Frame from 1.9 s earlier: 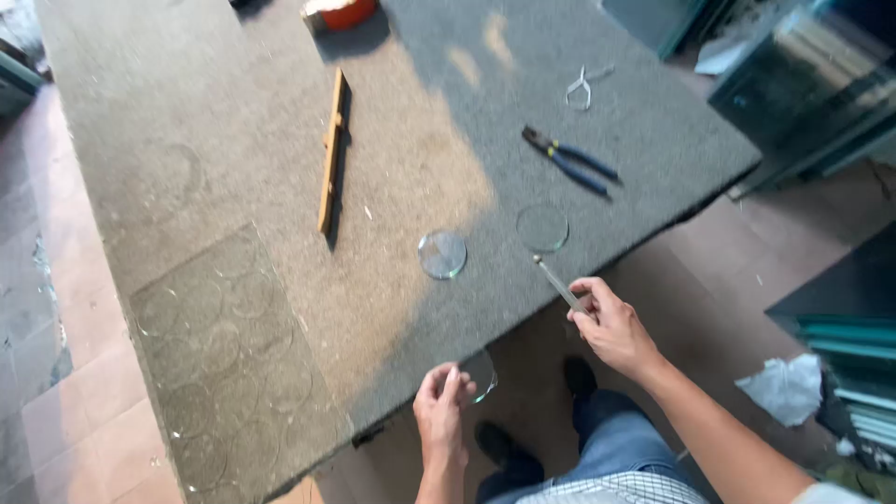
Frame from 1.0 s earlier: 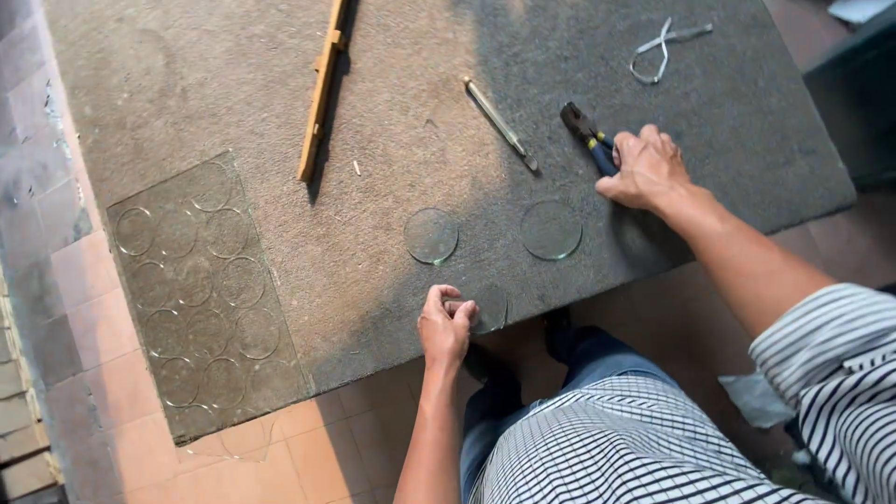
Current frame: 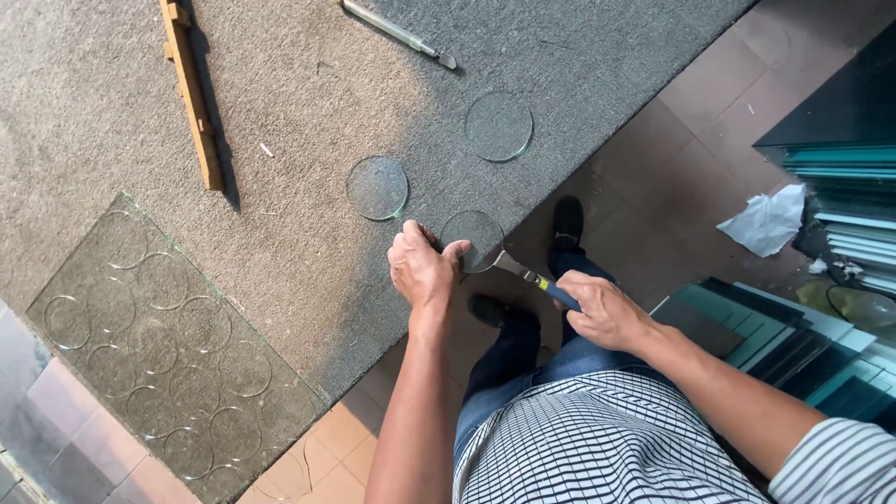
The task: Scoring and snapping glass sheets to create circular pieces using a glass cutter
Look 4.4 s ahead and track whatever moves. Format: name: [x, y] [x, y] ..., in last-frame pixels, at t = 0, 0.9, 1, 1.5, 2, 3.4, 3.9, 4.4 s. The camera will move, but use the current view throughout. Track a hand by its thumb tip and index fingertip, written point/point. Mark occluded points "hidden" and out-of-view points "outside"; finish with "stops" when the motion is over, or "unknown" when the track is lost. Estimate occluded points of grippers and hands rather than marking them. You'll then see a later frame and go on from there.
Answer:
metal glass cutter: [398, 32] [398, 32] [398, 32] [398, 32] [398, 32] hidden [407, 133] [292, 360]
blue-handled pliers: [543, 284] [533, 294] [529, 295] [528, 312] [556, 252] hidden hidden hidden
round glass disc: [472, 241] [470, 240] [470, 241] [470, 241] [496, 195] hidden hidden hidden
glass sheet scored with circles: [171, 350] [171, 350] [171, 350] [171, 350] [171, 350] [171, 350] [170, 376] [188, 365]
left hand: [469, 247]/[429, 242] [467, 244]/[427, 241] [466, 244]/[427, 241] [465, 244]/[424, 239] [417, 215]/[369, 218] [379, 400]/[358, 425] [278, 481]/[302, 468] [304, 450]/[313, 447]
right hand: [579, 312]/[560, 309] [561, 323]/[544, 317] [557, 326]/[544, 325] [557, 339]/[548, 338] [589, 283]/[586, 285] unknown

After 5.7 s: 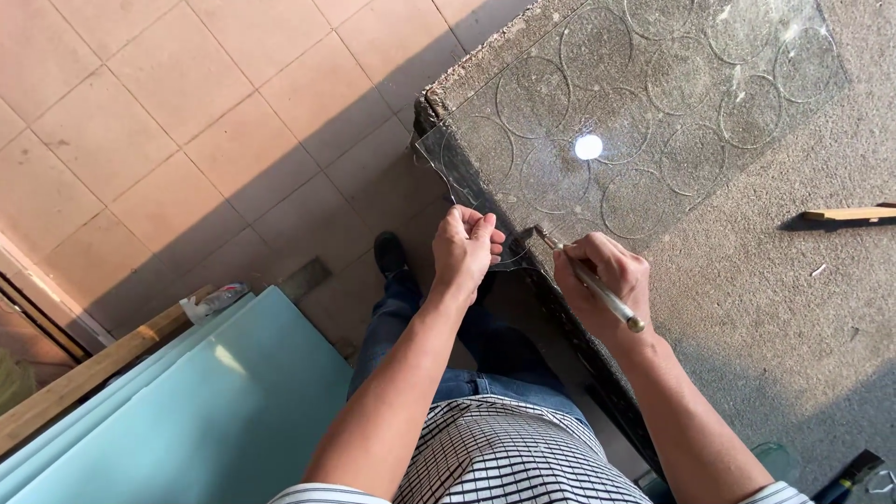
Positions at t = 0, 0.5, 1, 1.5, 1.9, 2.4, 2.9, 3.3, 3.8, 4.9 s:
metal glass cutter: [591, 280] [579, 288] [567, 309] [585, 313] [559, 127] [550, 119] [560, 143] [590, 193] [575, 204] [581, 233]
glass sheet scored with circles: [630, 126] [631, 124] [631, 124] [618, 115] [632, 111] [620, 112] [620, 116] [619, 113] stops
left hand: [490, 215]/[488, 224] [489, 215]/[487, 225] [486, 214]/[485, 223] [479, 208]/[473, 217] [468, 177]/[474, 186] [471, 176]/[481, 186] [468, 176]/[478, 185] [477, 180]/[484, 192] stops
right hand: [560, 250]/[571, 261] [556, 254]/[566, 270] [547, 276]/[560, 294] [556, 289]/[563, 297] [523, 118]/[527, 121] [515, 111]/[519, 110] [524, 136]/[530, 138] [553, 178]/[559, 185] [540, 183]/[545, 194] [540, 210]/[551, 220]

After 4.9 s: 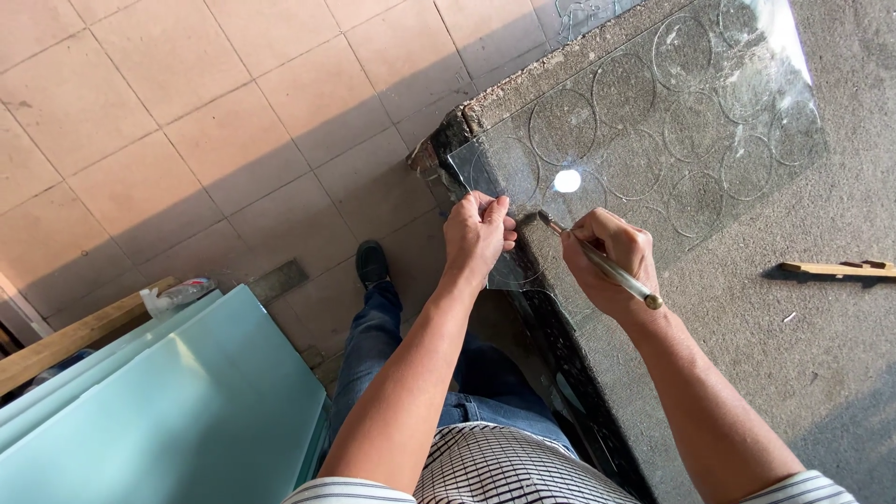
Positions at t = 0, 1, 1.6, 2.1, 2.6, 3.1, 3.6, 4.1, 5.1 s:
metal glass cutter: [601, 260] [636, 283] [633, 213] [604, 466] [575, 450] [616, 472] [689, 470] [590, 424] [560, 356]
glass sheet scored with circles: [647, 147] [670, 172] [676, 162] [694, 173] [666, 177] [683, 206] [722, 219] [670, 205] [645, 210]
left hand: [503, 197]/[506, 212] [480, 196]/[486, 221] [478, 199]/[484, 222] [496, 248]/[488, 261] [483, 261]/[473, 264] [513, 293]/[506, 290] [496, 262]/[487, 257] [514, 237]/[508, 244] [518, 242]/[513, 247]
right hand: [570, 233]/[580, 245] [633, 269]/[630, 284] [620, 207]/[632, 202] [603, 446]/[583, 423] [566, 431]/[553, 424] [619, 462]/[589, 457] [677, 470]/[668, 440] [579, 389]/[578, 406] [560, 313]/[562, 316]

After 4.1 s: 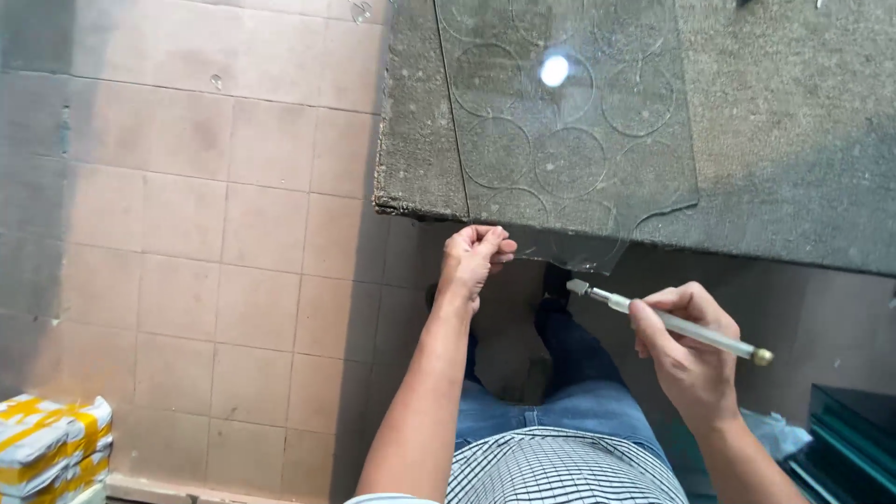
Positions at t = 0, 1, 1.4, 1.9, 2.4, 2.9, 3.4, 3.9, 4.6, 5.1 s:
metal glass cutter: [669, 322] [602, 289] [582, 288] [575, 288] [599, 371] [612, 334] [588, 298] [588, 296] [521, 265] [517, 267]
glass sheet scored with circles: [563, 95] [557, 111] [555, 109] [553, 110] [552, 93] [564, 92] [576, 94] [577, 94] [582, 111] [585, 111]
left hand: [500, 229]/[502, 236] [510, 225]/[511, 230] [509, 223]/[512, 229] [507, 223]/[511, 230] [506, 225]/[505, 233] [494, 243]/[494, 247] [493, 243]/[493, 249] [495, 241]/[496, 247] [511, 262]/[512, 268] [512, 263]/[514, 268]
right hand: [635, 303]/[646, 318] [571, 258]/[575, 259] [557, 254]/[561, 267] [555, 256]/[559, 275] [565, 363]/[564, 357] [618, 339]/[606, 320] [606, 294]/[588, 283] [611, 292]/[586, 282] [552, 272]/[530, 263] [550, 273]/[526, 264]

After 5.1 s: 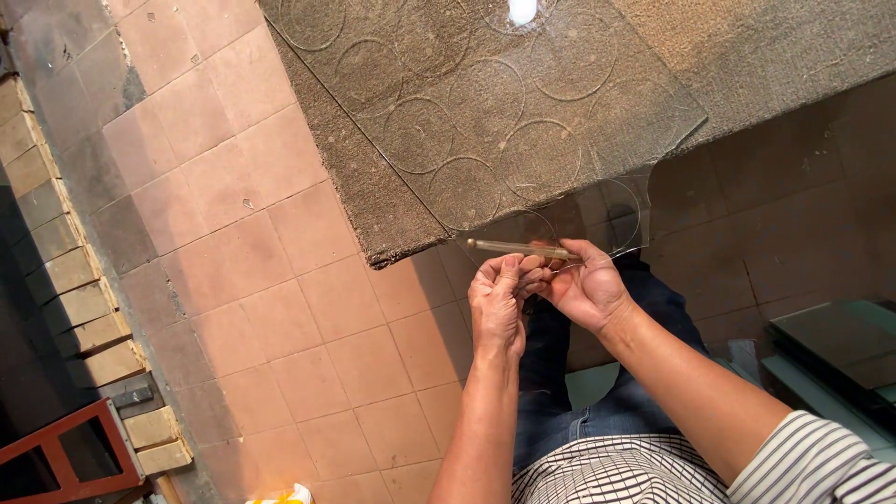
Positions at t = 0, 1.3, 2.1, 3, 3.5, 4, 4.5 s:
metal glass cutter: [529, 249] [616, 267] [602, 243] [594, 241] [582, 238] [578, 241] [682, 224]
left hand: [513, 254]/[520, 256] [515, 258]/[518, 258] [516, 258]/[520, 259] [523, 265]/[525, 267] [524, 263]/[526, 265] [525, 263]/[529, 264] [561, 295]/[558, 278]
right hand: [566, 239]/[537, 242] [662, 259]/[628, 256] [646, 243]/[615, 237] [635, 242]/[606, 236] [622, 235]/[589, 231] [618, 238]/[585, 234] [725, 234]/[701, 224]

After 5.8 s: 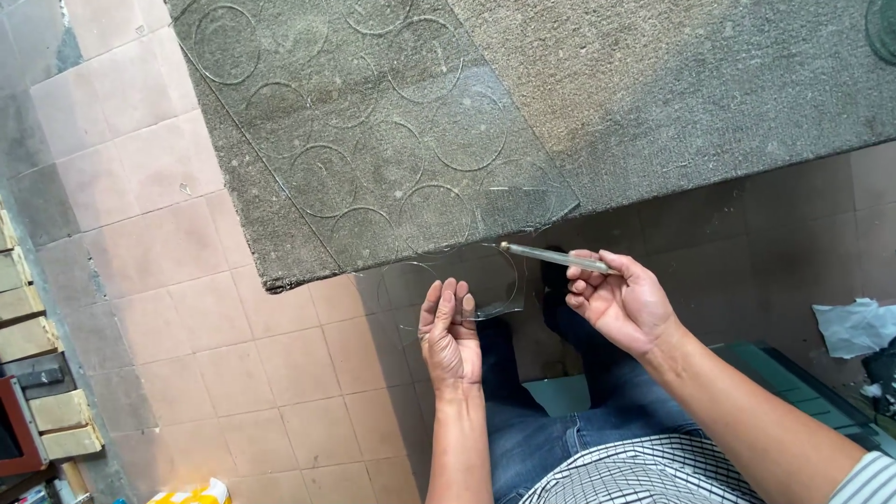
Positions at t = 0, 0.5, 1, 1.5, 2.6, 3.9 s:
metal glass cutter: [563, 259] [555, 257] [508, 266] [502, 269] hidden outside
glass sheet scored with circles: [375, 133] [379, 131] [382, 139] [380, 137] [353, 121] [353, 121]
jagged glass piece: hidden hidden hidden [491, 287] hidden [692, 52]
left hand: [448, 298]/[439, 285] [448, 297]/[439, 284] [449, 303]/[441, 291] [450, 304]/[442, 292] [592, 3]/outside [674, 194]/[659, 190]
right hand: [604, 253]/[574, 252] [598, 254]/[569, 254] [546, 254]/[521, 263] [541, 259]/[514, 267] unknown

